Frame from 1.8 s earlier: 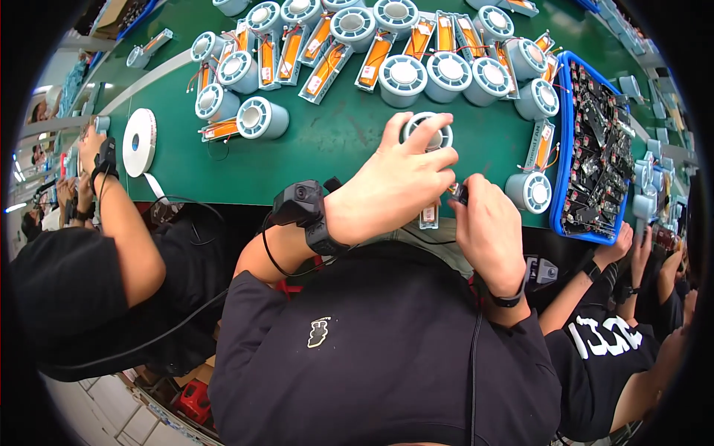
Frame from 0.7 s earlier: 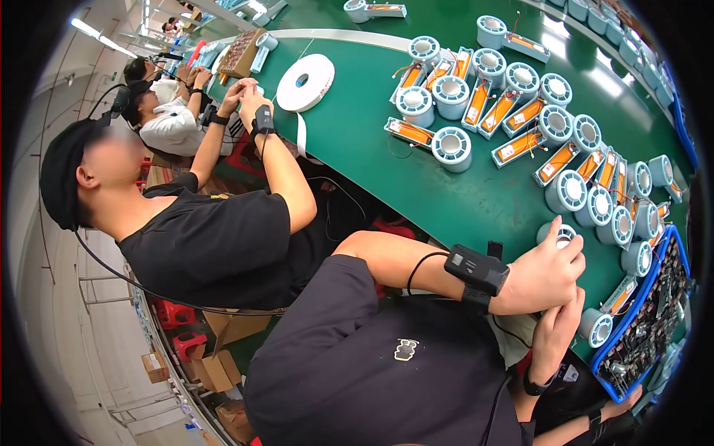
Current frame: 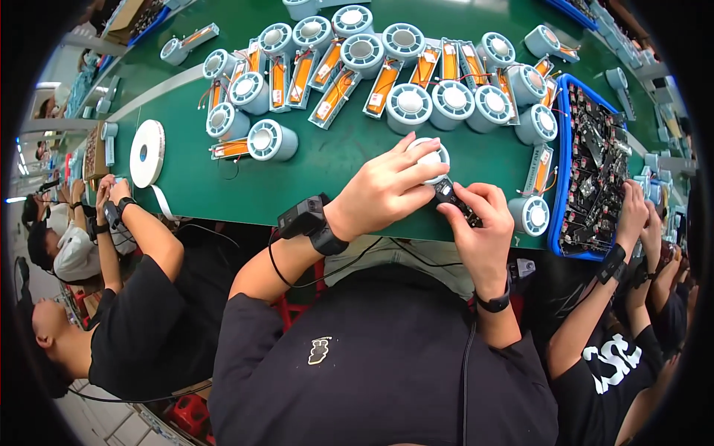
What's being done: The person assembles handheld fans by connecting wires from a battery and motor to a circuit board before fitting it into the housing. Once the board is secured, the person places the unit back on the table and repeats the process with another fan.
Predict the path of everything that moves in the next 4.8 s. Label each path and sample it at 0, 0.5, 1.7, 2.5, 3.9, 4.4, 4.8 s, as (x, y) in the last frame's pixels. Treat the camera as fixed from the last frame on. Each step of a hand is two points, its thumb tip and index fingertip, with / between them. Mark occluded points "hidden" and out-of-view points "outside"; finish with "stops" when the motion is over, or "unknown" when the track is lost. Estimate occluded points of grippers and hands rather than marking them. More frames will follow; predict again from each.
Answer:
light blue handheld fan housing: (431, 167) (448, 161) outside outside hidden hidden hidden
light blue handheld fan housing: (340, 40) (340, 40) (340, 40) outside (432, 179) stops
small black circuit board: (455, 201) (468, 193) outside outside hidden hidden hidden
small black circuit board: hidden hidden hidden hidden (501, 209) (410, 206) (413, 231)
left hand: (421, 198)/(424, 188) (442, 194)/(438, 186) outside outside (428, 217)/(438, 202) (413, 216)/(417, 186) (419, 228)/(438, 205)
right hand: (446, 208)/(456, 185) (467, 208)/(468, 186) (474, 210)/(460, 198) (455, 211)/(451, 202) (537, 229)/(544, 229) (450, 217)/(451, 207) (449, 207)/(451, 198)

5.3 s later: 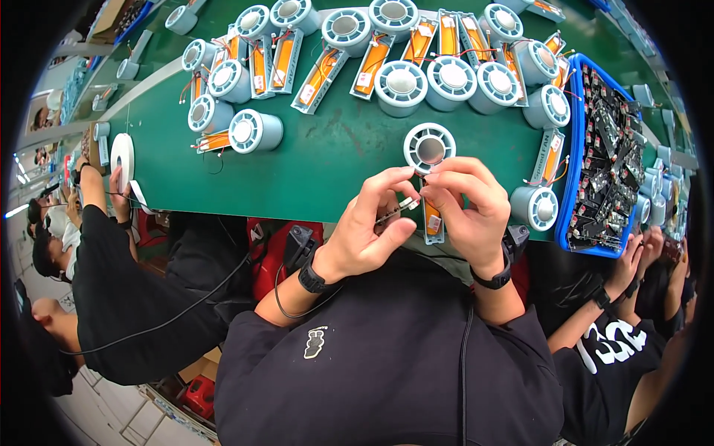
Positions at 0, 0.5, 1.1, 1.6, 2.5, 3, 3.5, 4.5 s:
small black circuit board: (396, 210) (396, 190) (403, 199) (390, 203) (419, 197) (396, 191) (375, 186) (386, 153)
left hand: (407, 211)/(416, 186) (396, 199)/(410, 178) (409, 209)/(419, 194) (406, 219)/(410, 186) (416, 204)/(424, 178) (431, 204)/(429, 189) (391, 200)/(397, 185) (403, 193)/(410, 175)
right hand: (426, 189)/(432, 176) (417, 189)/(417, 177) (416, 196)/(429, 195) (447, 209)/(451, 206) (443, 183)/(432, 176) (448, 189)/(441, 177) (430, 167)/(427, 150) (428, 181)/(427, 167)

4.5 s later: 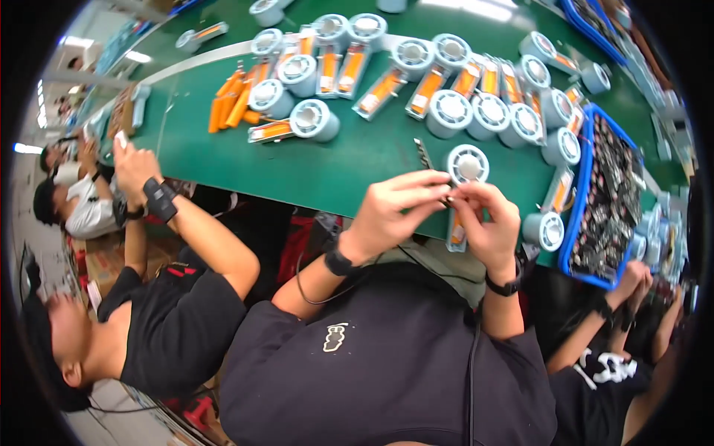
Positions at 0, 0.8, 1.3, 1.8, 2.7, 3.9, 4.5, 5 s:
light blue handheld fan housing: (465, 181) (465, 181) (465, 181) (465, 181) (471, 202) (470, 207) (466, 210) (466, 198)
small black circuit board: (430, 169) (426, 167) (434, 173) (470, 207) (502, 200) (498, 210) (495, 219) (501, 216)
left hand: (437, 206)/(448, 191) (447, 206)/(453, 197) (457, 213)/(457, 200) (474, 225)/(472, 205) (487, 209)/(481, 201) (478, 200)/(482, 189) (478, 203)/(479, 194) (477, 207)/(475, 197)
right hand: (458, 200)/(459, 188) (462, 204)/(469, 174) (474, 216)/(476, 191) (484, 223)/(485, 214) (503, 206)/(506, 197) (493, 209)/(496, 193) stops

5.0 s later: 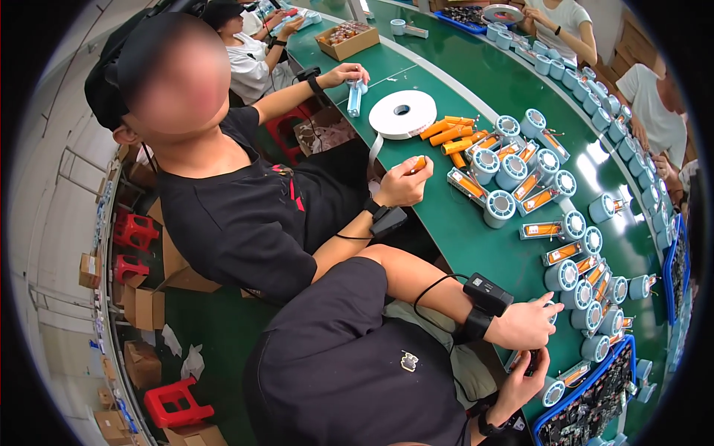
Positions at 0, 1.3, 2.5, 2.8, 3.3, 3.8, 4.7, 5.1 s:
light blue handheld fan housing: (535, 329) (539, 326) (631, 192) (572, 137) (603, 175) (603, 175) hidden hidden
light blue handheld fan housing: (541, 132) (541, 132) (541, 132) (541, 132) (609, 222) (527, 318) (536, 312) (536, 312)
small black circuit board: (532, 361) (534, 347) (578, 162) (577, 140) (595, 163) (622, 205) hidden hidden
small black circuit board: hidden hidden hidden hidden hidden hidden (606, 404) (512, 295)
left hand: (523, 344)/(528, 337) (527, 336)/(526, 330) (619, 196)/(619, 196) (576, 145)/(576, 142) (599, 223)/(599, 201) (521, 302)/(548, 314) (520, 296)/(538, 291) (510, 306)/(524, 300)
right hand: (530, 352)/(539, 345) (534, 352)/(544, 340) (533, 359)/(531, 347) (537, 352)/(535, 345) (529, 356)/(526, 353) (577, 404)/(581, 393) (603, 405)/(608, 402) (521, 328)/(537, 320)

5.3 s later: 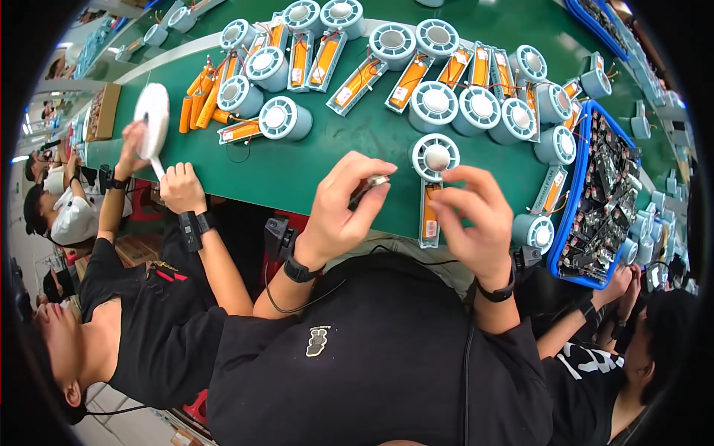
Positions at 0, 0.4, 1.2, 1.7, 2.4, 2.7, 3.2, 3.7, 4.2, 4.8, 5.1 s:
small black circuit board: (370, 185) (422, 198) (406, 184) (408, 186) (403, 181) (401, 180) (398, 177) (382, 185) (392, 199) (403, 189) (406, 195)
left hand: (382, 191)/(387, 171) (433, 198)/(438, 179) (405, 190)/(420, 167) (408, 192)/(419, 174) (438, 185)/(436, 183) (443, 194)/(445, 190) (401, 179)/(410, 166) (403, 190)/(402, 164) (412, 208)/(415, 185) (417, 202)/(421, 173) (418, 208)/(426, 173)
right hand: (436, 204)/(441, 189) (454, 181)/(457, 175) (421, 186)/(422, 180) (424, 187)/(426, 179) (448, 175)/(456, 174) (457, 178)/(464, 180) (444, 213)/(462, 223) (441, 200)/(445, 197) (431, 203)/(434, 198) (435, 187)/(433, 178) (430, 190)/(427, 183)

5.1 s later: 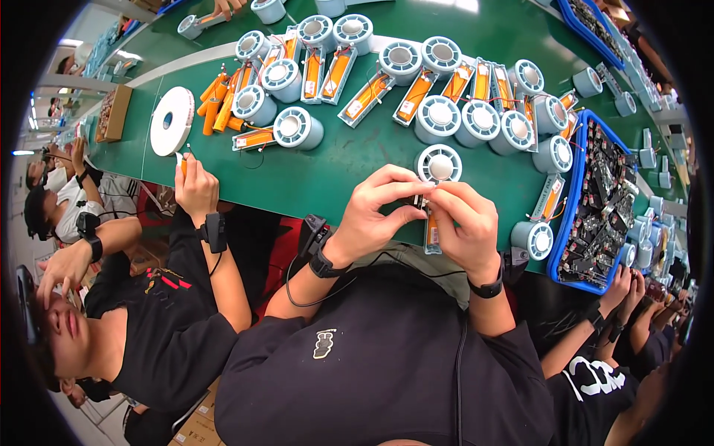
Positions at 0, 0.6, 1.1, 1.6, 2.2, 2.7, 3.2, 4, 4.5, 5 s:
small black circuit board: (411, 202) (415, 200) (408, 194) (401, 189) (398, 205) (402, 202) (419, 206) (419, 203) (417, 201) (419, 207)
left hand: (421, 215)/(429, 181) (430, 214)/(434, 194) (447, 206)/(448, 189) (421, 194)/(417, 166) (399, 217)/(414, 205) (408, 216)/(417, 178) (428, 217)/(433, 191) (436, 219)/(438, 197) (432, 222)/(436, 206) (431, 221)/(434, 205)
right hand: (433, 198)/(430, 190) (447, 198)/(431, 188) (456, 202)/(456, 189) (437, 209)/(436, 202) (438, 206)/(437, 199) (428, 208)/(427, 195) (442, 204)/(438, 195) (445, 198)/(445, 193) (446, 203)/(451, 204) (451, 203)/(456, 207)

